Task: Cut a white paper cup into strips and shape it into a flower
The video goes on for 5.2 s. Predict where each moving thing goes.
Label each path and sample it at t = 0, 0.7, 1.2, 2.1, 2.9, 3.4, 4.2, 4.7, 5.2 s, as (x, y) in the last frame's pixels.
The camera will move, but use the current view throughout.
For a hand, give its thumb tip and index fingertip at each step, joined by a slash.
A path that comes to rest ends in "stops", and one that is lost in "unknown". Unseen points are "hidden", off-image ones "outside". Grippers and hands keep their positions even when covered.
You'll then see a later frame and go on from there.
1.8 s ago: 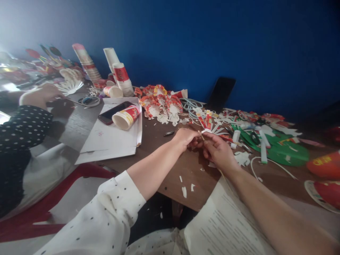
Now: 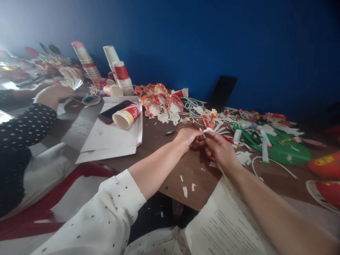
left hand: (205, 132)/(202, 134) (205, 131)/(203, 135) (207, 130)/(203, 134) (208, 130)/(202, 134) (205, 131)/(201, 132) (205, 124)/(202, 134) (204, 132)/(205, 134) stops

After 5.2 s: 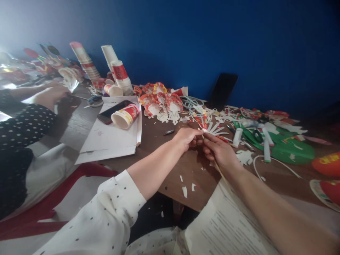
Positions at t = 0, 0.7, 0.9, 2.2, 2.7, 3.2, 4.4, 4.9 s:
white paper cup cutout with fanned strips: (209, 127) (212, 125) (213, 125) (215, 124) (215, 124) (213, 126) stops
left hand: (204, 131)/(201, 133) (208, 129)/(201, 132) (207, 128)/(202, 133) (206, 133)/(204, 134) (206, 131)/(205, 132) (209, 131)/(203, 132) (201, 120)/(196, 127) (196, 122)/(194, 126)

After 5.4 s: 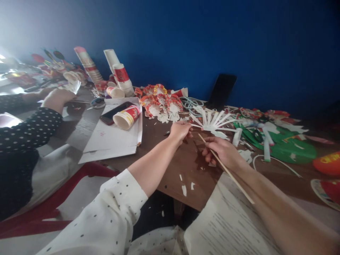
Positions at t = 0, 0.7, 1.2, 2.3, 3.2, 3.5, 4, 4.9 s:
thin wooden stick: (224, 167) (220, 160) (219, 160) (220, 161) (218, 162) stops
left hand: (194, 124)/(191, 126) (202, 133)/(202, 133) (201, 131)/(201, 131) (202, 130)/(202, 131) (203, 130)/(201, 131) (201, 129)/(200, 130) (201, 130)/(199, 131) (201, 132)/(199, 132)
right hand: (204, 144)/(202, 141) (206, 141)/(202, 132) (205, 140)/(202, 130) (206, 141)/(203, 130) (204, 140)/(202, 129) (203, 140)/(202, 130) stops

